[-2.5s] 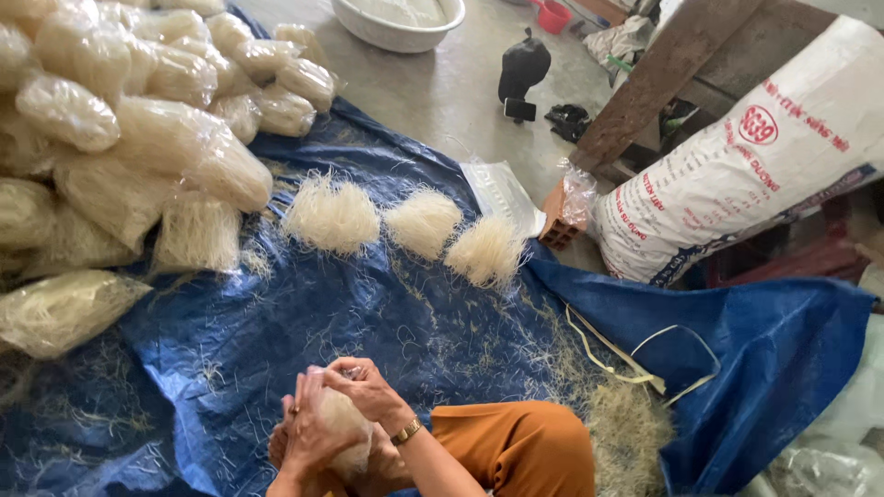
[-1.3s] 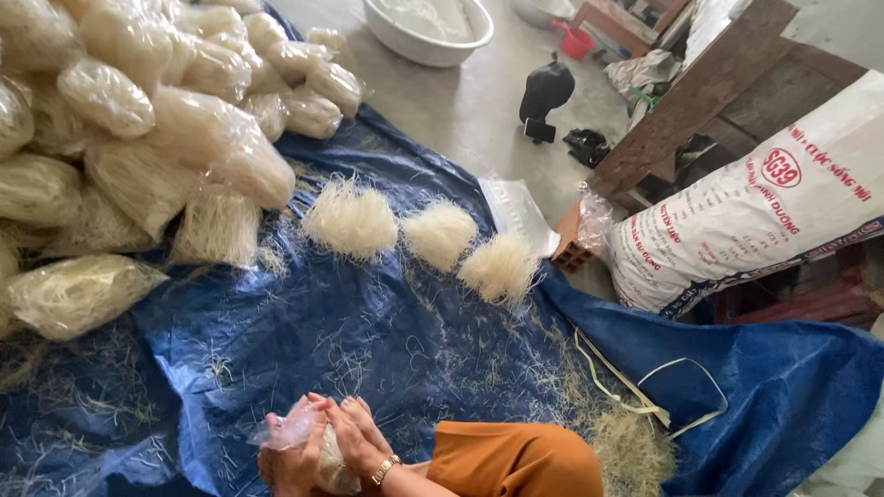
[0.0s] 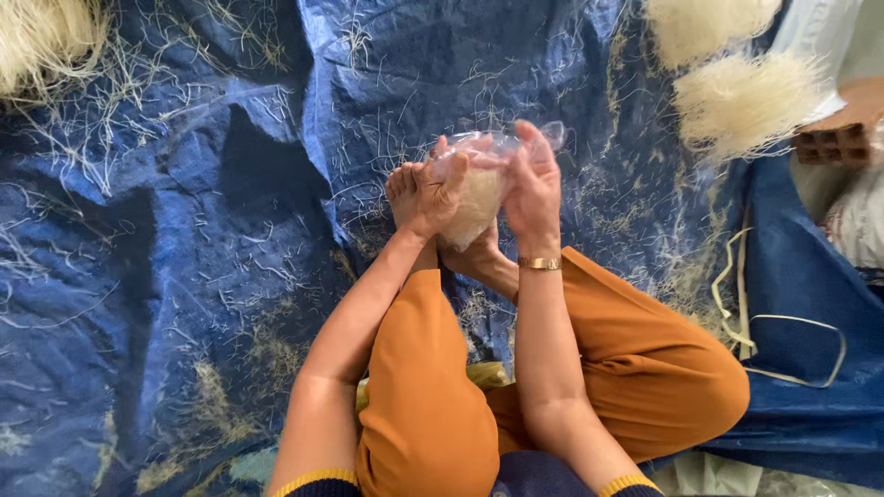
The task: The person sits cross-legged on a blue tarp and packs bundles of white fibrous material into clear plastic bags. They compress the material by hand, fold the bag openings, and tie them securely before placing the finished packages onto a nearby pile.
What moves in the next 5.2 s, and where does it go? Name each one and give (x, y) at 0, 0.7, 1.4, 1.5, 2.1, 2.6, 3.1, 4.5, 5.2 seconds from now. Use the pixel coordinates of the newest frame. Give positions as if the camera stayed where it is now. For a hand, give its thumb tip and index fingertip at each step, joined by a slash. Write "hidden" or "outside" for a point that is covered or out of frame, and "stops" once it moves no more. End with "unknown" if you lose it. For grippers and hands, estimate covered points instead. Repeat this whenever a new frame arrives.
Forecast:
clear plastic bag of white noodles: (470, 196) (466, 206) (471, 217) (471, 213) (478, 207) (478, 203) (476, 208) (471, 200) (464, 209)
left hand: (470, 162)/(423, 156) (463, 159)/(489, 155) (479, 165)/(479, 170) (477, 181)/(485, 160) (489, 171)/(491, 178) (480, 144)/(479, 151) (474, 159)/(470, 168) (497, 163)/(483, 192) (496, 191)/(500, 171)
right hand: (526, 150)/(523, 131) (494, 141)/(499, 136) (482, 141)/(483, 159) (487, 132)/(489, 153) (529, 107)/(513, 123) (489, 156)/(516, 191) (480, 158)/(486, 155) (488, 146)/(510, 155) (482, 205)/(485, 204)

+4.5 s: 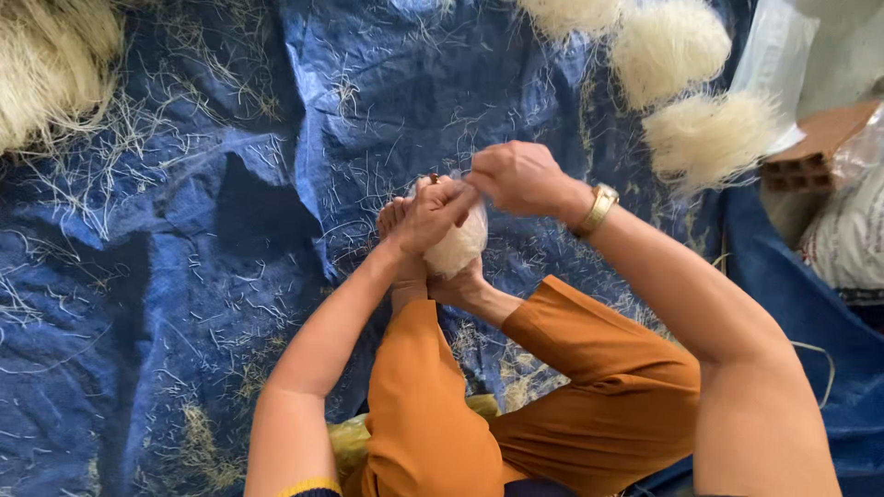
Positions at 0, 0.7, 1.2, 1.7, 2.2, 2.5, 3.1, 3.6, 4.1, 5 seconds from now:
left hand: (479, 200)/(466, 228) (480, 226)/(483, 207) (479, 236)/(463, 211) (464, 219)/(448, 204) (457, 216)/(443, 206) (453, 211)/(437, 195) (457, 203)/(469, 193) (454, 211)/(458, 206) (460, 210)/(470, 201) (468, 202)/(475, 192)
right hand: (470, 185)/(491, 192) (467, 240)/(469, 238) (471, 231)/(469, 206) (468, 210)/(455, 210) (472, 217)/(465, 202) (463, 213)/(459, 212) (465, 207)/(465, 206) (465, 216)/(468, 212) (461, 214)/(466, 213) (471, 203)/(466, 200)

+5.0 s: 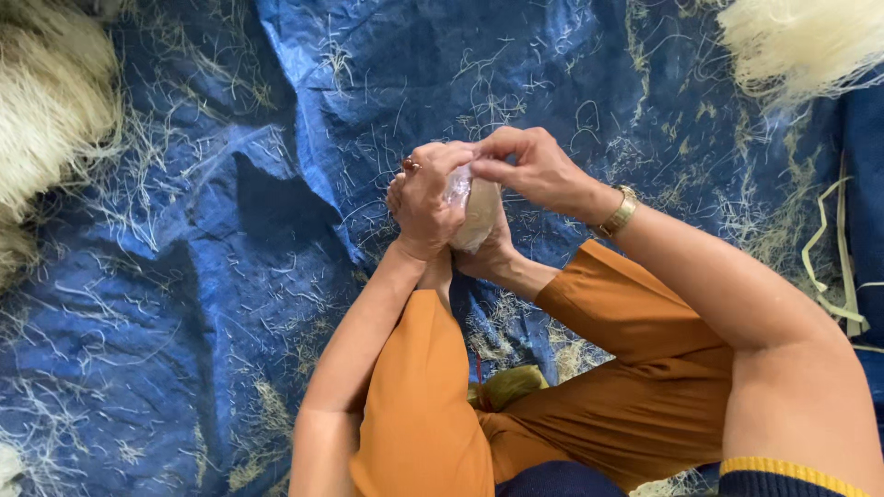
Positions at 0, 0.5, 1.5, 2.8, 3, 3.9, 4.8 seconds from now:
clear plastic bag of white noodles: (471, 204) (460, 180) (512, 194) (406, 265) (421, 179) (437, 202) (441, 203)
left hand: (471, 174)/(474, 163) (475, 204)/(470, 218) (476, 250)/(464, 267) (448, 225)/(421, 165) (423, 118)/(429, 116) (433, 155)/(434, 162) (444, 180)/(446, 182)
right hand: (472, 176)/(468, 172) (484, 151)/(482, 163) (525, 284)/(512, 301) (358, 165)/(376, 169) (423, 108)/(423, 99) (440, 149)/(439, 153) (436, 150)/(435, 153)

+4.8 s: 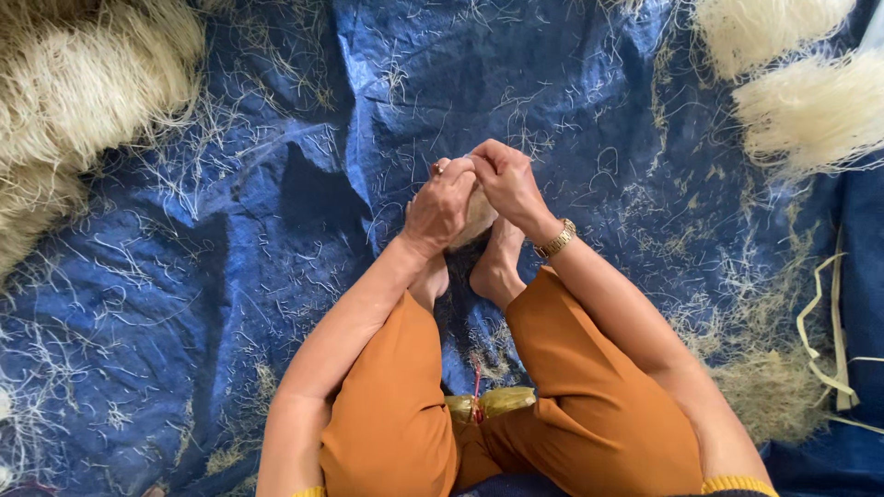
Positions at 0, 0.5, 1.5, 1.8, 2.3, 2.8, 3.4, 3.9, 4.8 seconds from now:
clear plastic bag of white noodles: (468, 211) (462, 207) (490, 184) (485, 189) (478, 187) (474, 180) (454, 193) (455, 200) (445, 193)
left hand: (475, 190)/(476, 193) (466, 183)/(464, 187) (503, 196)/(493, 197) (486, 222)/(479, 212) (487, 209)/(476, 215) (481, 219)/(468, 217) (468, 211)/(454, 217) (455, 214)/(443, 224) (451, 226)/(458, 207)
right hand: (472, 164)/(470, 166) (461, 189)/(461, 181) (498, 204)/(493, 210) (488, 201)/(485, 206) (487, 200)/(487, 204) (478, 194)/(478, 201) (480, 214)/(477, 206) (499, 222)/(491, 222) (459, 218)/(464, 210)

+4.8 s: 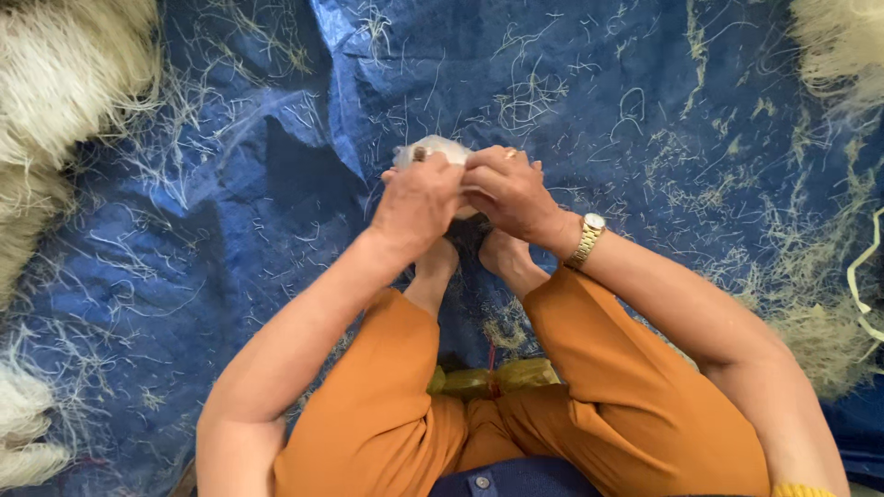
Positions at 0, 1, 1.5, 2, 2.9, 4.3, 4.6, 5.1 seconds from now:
clear plastic bag of white noodles: (442, 171) (443, 168) (455, 176) (452, 184) (151, 279) (104, 287) outside (40, 199)
left hand: (452, 208)/(458, 187) (464, 185)/(464, 194) (452, 197)/(444, 200) (452, 209)/(450, 209) outside/(18, 222) outside outside (192, 298)/(69, 221)
right hand: (460, 199)/(464, 190) (499, 195)/(499, 186) (511, 199)/(503, 198) (508, 203)/(499, 197) outside (72, 253)/(83, 203) (55, 211)/(34, 100) (149, 303)/(116, 220)

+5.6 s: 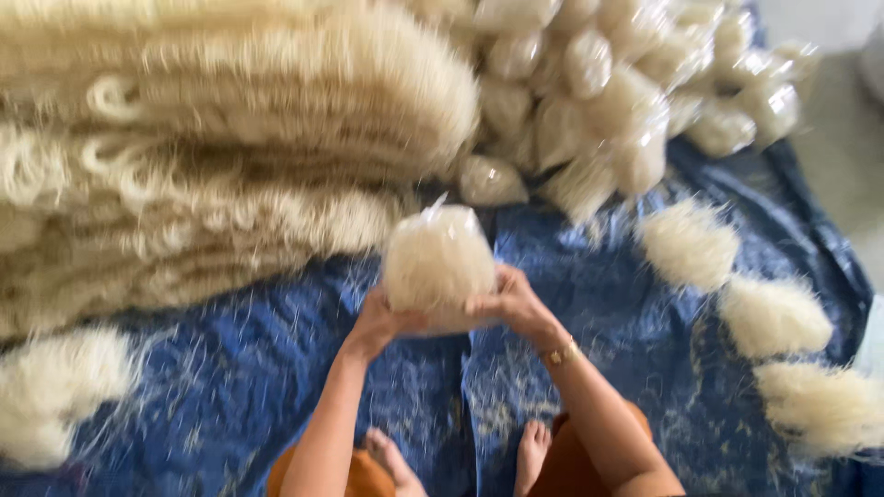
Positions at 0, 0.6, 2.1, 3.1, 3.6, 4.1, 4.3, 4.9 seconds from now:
clear plastic bag of white noodles: (439, 268) (469, 357) hidden hidden hidden hidden hidden hidden
empty clear plastic bag: hidden hidden (265, 285) (408, 178) (280, 169) (830, 483) outside outside
left hand: (434, 329)/(419, 285) (448, 327)/(415, 281) (417, 346)/(413, 326) (455, 187)/(439, 181) (312, 232)/(321, 225) outside outside outside
right hand: (460, 322)/(462, 282) (460, 330)/(474, 331) outside unknown

